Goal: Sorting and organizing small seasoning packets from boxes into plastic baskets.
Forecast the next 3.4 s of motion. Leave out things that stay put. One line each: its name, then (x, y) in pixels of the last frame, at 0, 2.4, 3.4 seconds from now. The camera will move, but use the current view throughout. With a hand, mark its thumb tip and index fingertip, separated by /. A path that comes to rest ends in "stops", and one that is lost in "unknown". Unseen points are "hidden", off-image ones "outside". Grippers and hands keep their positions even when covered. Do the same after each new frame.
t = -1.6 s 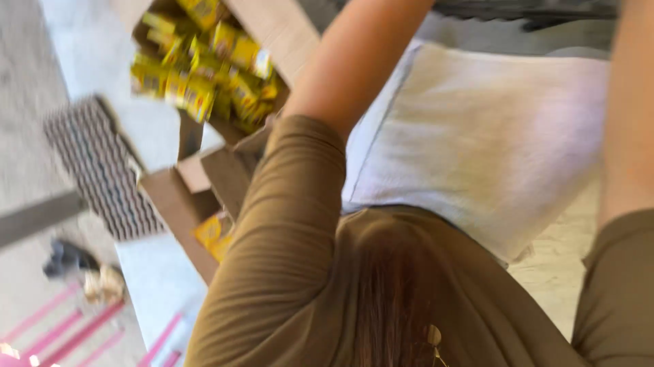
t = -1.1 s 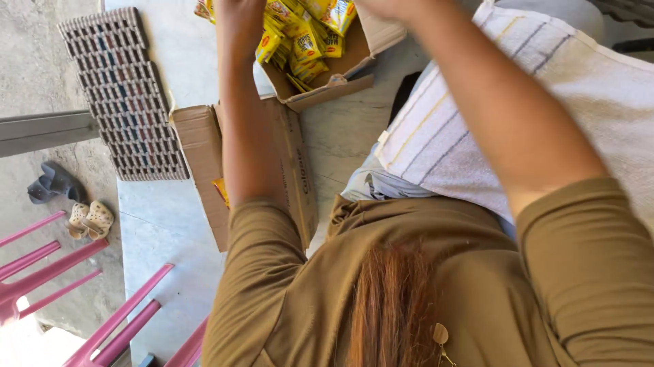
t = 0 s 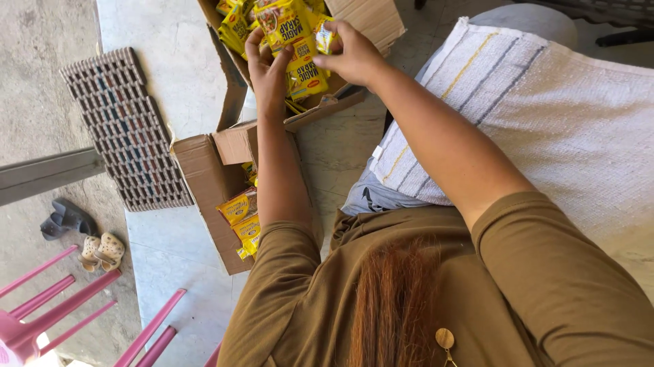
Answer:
stack of yellow Magic Sarap packets: (294, 46) outside outside
left hand: (287, 47)/(263, 30) outside outside
right hand: (317, 65)/(322, 34) outside outside

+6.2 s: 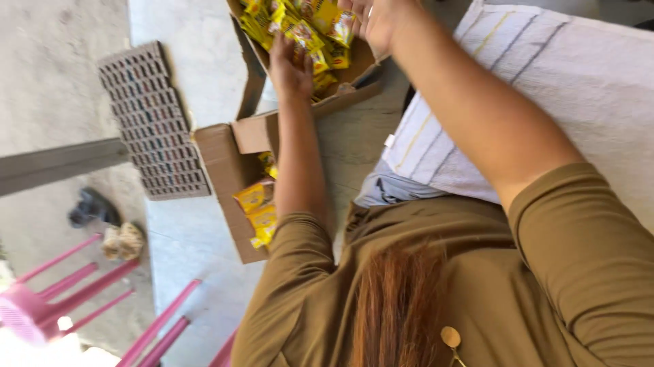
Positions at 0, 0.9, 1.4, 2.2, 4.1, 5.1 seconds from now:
stack of yellow Magic Sarap packets: (305, 35) (307, 46) (312, 40) (339, 35) outside outside
left hand: (277, 31)/(285, 30) (307, 63)/(313, 67) (315, 36)/(315, 40) (344, 44)/(353, 35) outside outside

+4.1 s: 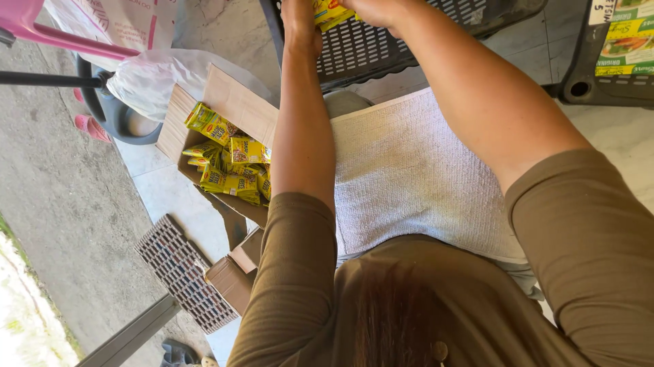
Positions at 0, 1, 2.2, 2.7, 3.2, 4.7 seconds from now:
right hand: outside/(345, 1) (329, 28)/outside (354, 43)/(351, 23) unknown

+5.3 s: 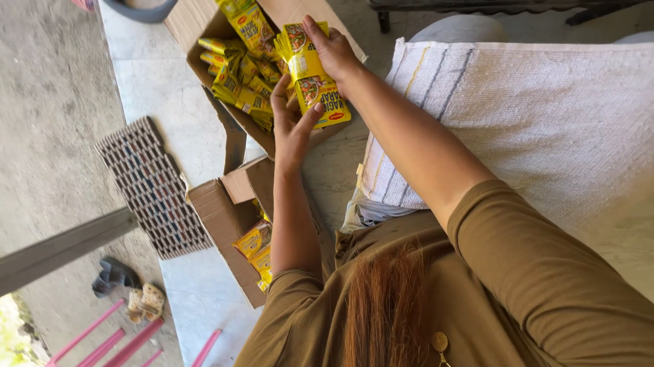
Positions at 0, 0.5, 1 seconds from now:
stack of yellow Magic Sarap packets: (314, 74) outside outside
left hand: (320, 106)/(295, 78) outside outside

